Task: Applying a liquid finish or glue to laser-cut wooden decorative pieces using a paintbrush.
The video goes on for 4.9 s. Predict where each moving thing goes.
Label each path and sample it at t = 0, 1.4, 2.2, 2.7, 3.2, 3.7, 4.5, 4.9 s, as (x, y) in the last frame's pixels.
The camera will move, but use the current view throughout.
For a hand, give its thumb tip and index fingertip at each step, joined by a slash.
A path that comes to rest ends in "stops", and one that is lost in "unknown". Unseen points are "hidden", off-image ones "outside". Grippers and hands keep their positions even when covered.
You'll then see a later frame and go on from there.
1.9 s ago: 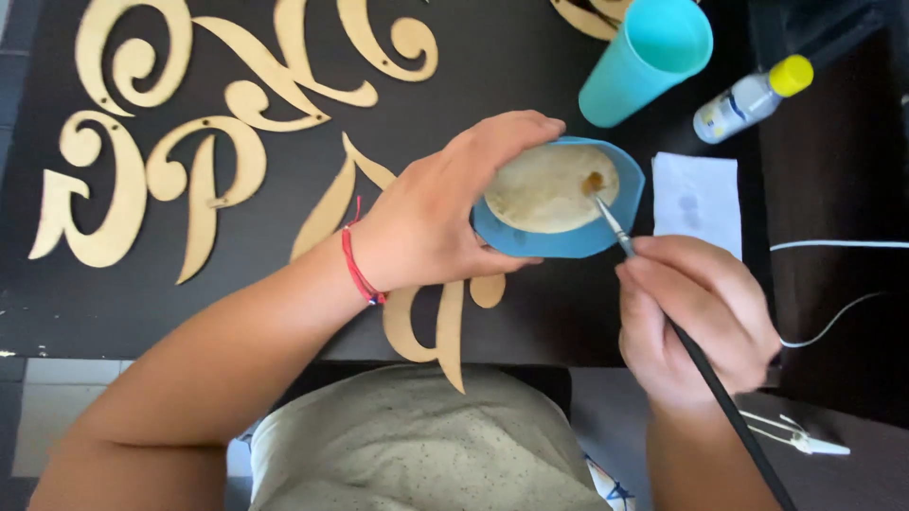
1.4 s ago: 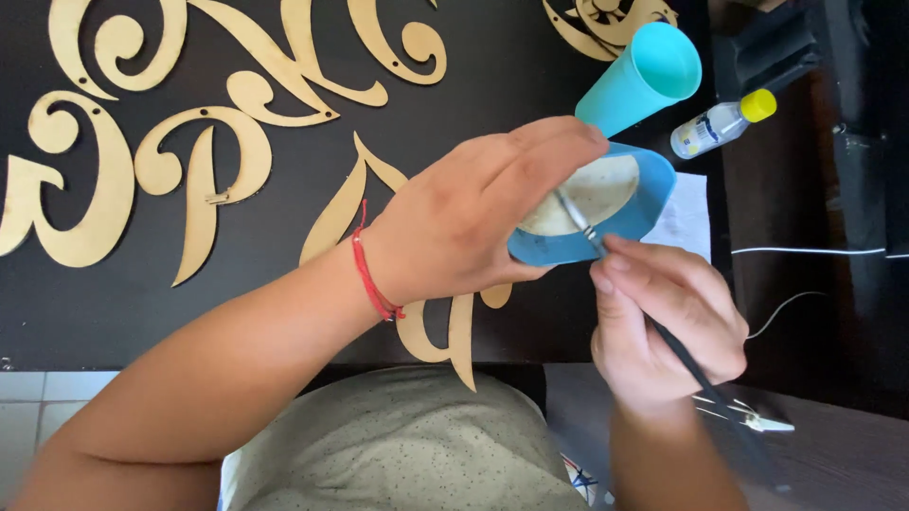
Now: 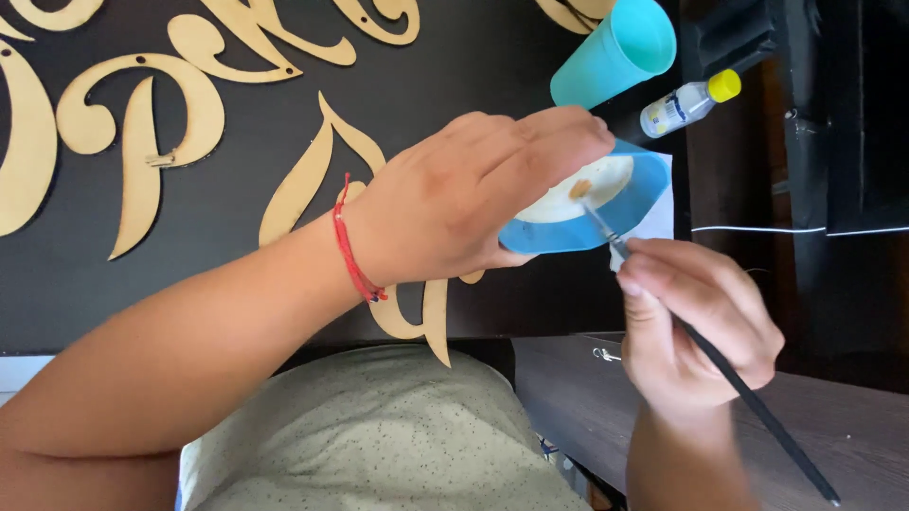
small blue plastic bowl: (589, 196) (585, 179) (584, 210) (581, 208) (528, 176) (517, 153) stops
black-handled paintbrush: (703, 343) (658, 235) (701, 330) (719, 247) (683, 280) (596, 252) (570, 208) (546, 191)
left hand: (562, 205)/(595, 147) (568, 167)/(608, 164) (564, 214)/(597, 157) (559, 241)/(585, 154) (521, 223)/(523, 128) unknown
right hand: (630, 267)/(638, 260) (641, 235)/(631, 232) (633, 254)/(652, 251) (716, 252)/(725, 238) (684, 283)/(678, 269) (537, 236)/(538, 228) (504, 217)/(507, 224) (472, 198)/(475, 199)

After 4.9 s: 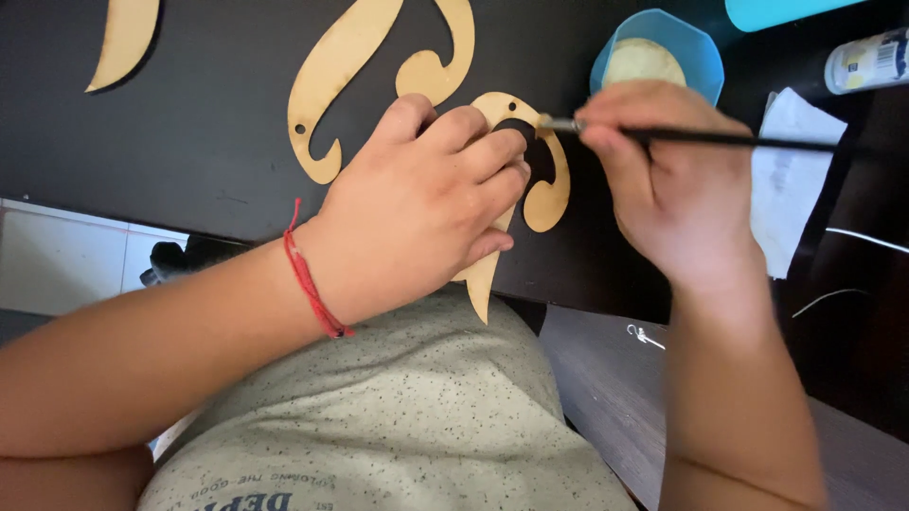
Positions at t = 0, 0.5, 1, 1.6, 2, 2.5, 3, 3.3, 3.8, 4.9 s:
small blue plastic bowl: (656, 60) (656, 60) (656, 60) (656, 60) (712, 49) outside outside outside outside outside
black-handled paintbrush: (703, 138) (702, 113) (711, 170) (879, 311) (880, 233) outside outside outside outside (784, 123)
left hand: (505, 240)/(502, 174) (507, 240)/(511, 169) (506, 239)/(513, 168) (535, 201)/(510, 170) (641, 114)/outside unknown
right hand: (587, 122)/(588, 125) (571, 117)/(577, 128) (597, 152)/(598, 152) (868, 297)/(845, 281) (859, 246)/(852, 186) outside outside outside (822, 41)/(832, 121) outside

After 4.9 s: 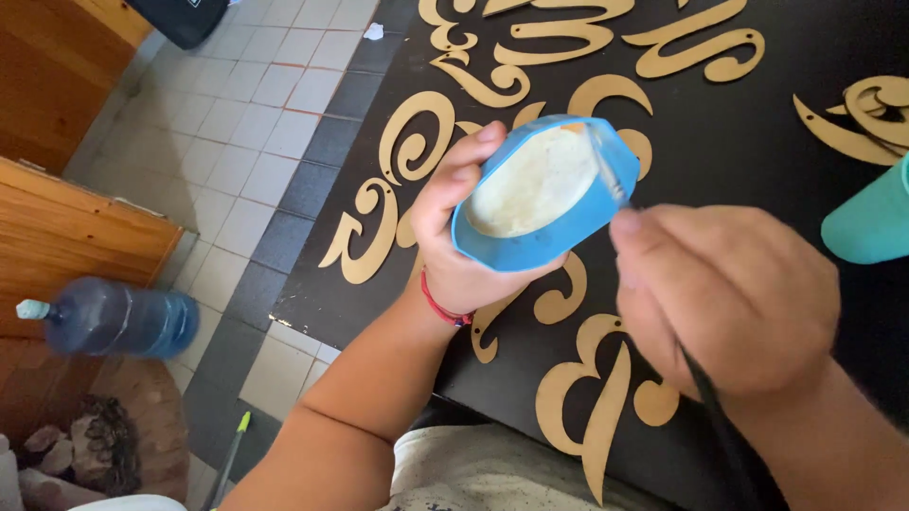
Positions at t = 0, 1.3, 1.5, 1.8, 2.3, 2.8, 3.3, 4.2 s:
small blue plastic bowl: (544, 193) (558, 198) (560, 195) (551, 193) (589, 209) (653, 236) (651, 241) (656, 249)
black-handled paintbrush: (682, 348) (698, 353) (735, 353) (771, 273) (878, 222) outside outside outside
left hand: (578, 245)/(469, 180) (578, 255)/(494, 180) (578, 250)/(499, 172) (573, 249)/(483, 162) (608, 289)/(550, 155) (647, 295)/(645, 191) (642, 301)/(619, 202) outside
right hand: (609, 262)/(600, 238) (598, 285)/(581, 270) (629, 267)/(620, 252) (755, 241)/(717, 223) outside outside outside outside

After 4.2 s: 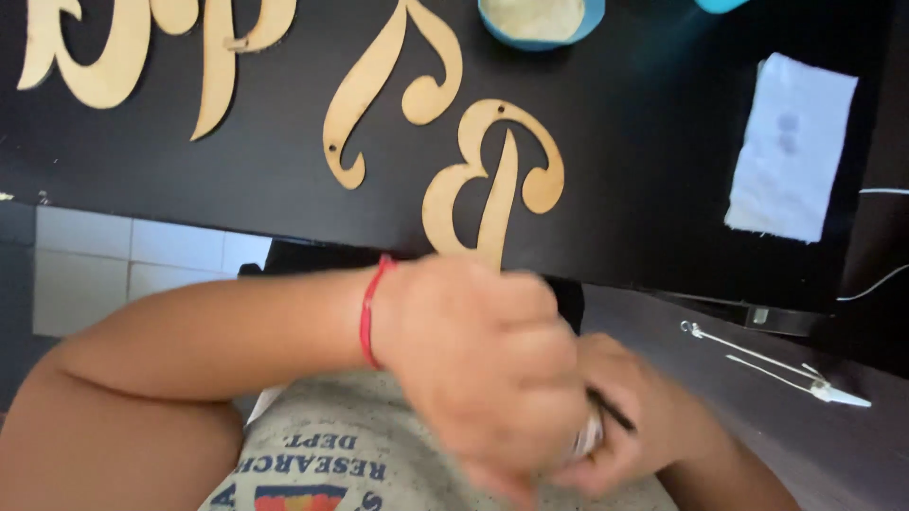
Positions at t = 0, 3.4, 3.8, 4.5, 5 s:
black-handled paintbrush: (608, 409) outside outside outside outside
small clear labeled bottle: (582, 437) outside outside outside outside
right hand: (538, 457)/(522, 404) (653, 37)/outside (655, 32)/outside (675, 22)/outside (681, 12)/outside

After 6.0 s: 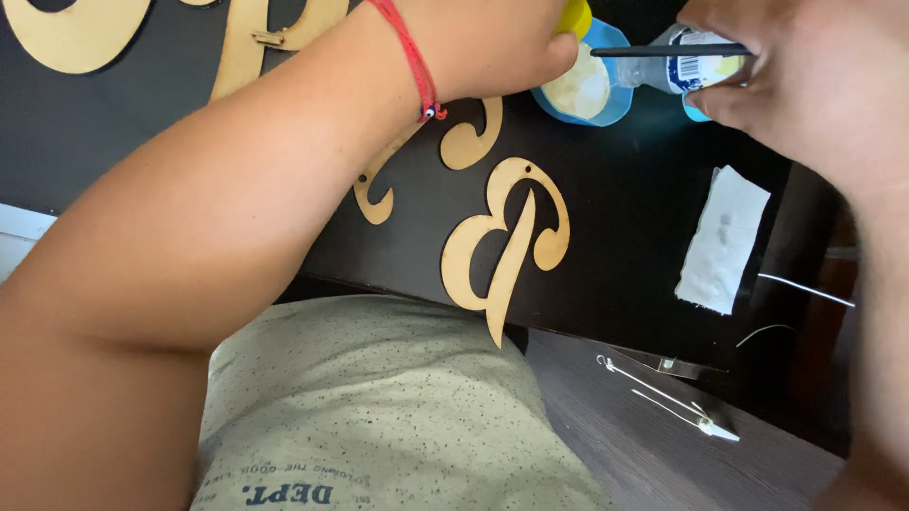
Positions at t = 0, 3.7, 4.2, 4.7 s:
black-handled paintbrush: (672, 51) (851, 207) (758, 241) (757, 118)
small clear labeled bottle: (685, 62) (627, 67) stops
yellow bottle cap: (575, 17) hidden (671, 9) (671, 9)
right hand: (702, 97)/(694, 26) (805, 158)/(786, 143) (745, 174)/(765, 165) (693, 112)/(696, 115)

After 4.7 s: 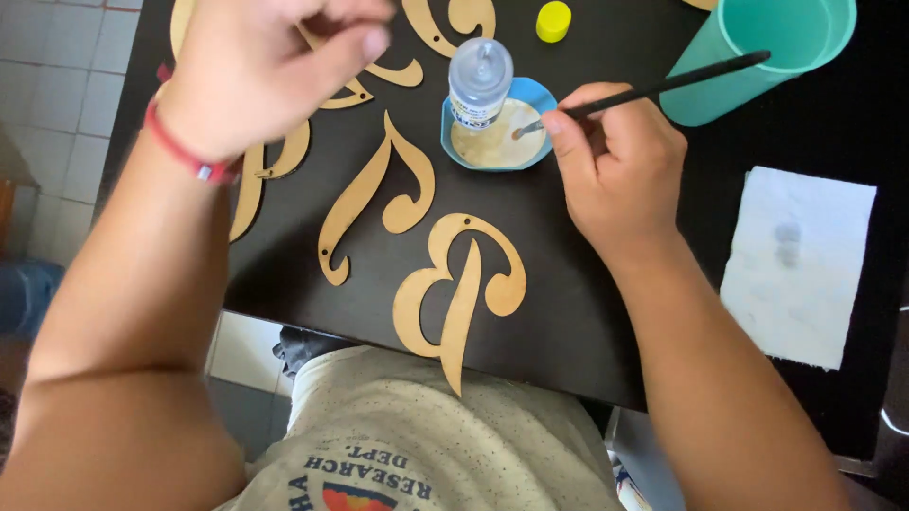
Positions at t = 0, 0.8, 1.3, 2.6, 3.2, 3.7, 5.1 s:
black-handled paintbrush: (639, 94) (635, 120) (610, 165) (528, 346) (544, 358) (539, 371) (556, 324)
wooden letter B: (459, 294) (459, 294) (459, 282) (443, 247) (442, 247) (443, 248) (438, 255)
left hand: (358, 47)/(363, 37) (413, 329)/(400, 269) (445, 367)/(415, 262) (397, 294)/(392, 261) (394, 295)/(393, 266) (395, 295)/(393, 266) (395, 299)/(397, 280)
right hand: (555, 112)/(564, 112) (653, 87)/(646, 104) (628, 136)/(635, 137) (450, 291)/(474, 278) (455, 298)/(472, 294) (452, 307)/(473, 304) (465, 250)/(484, 252)

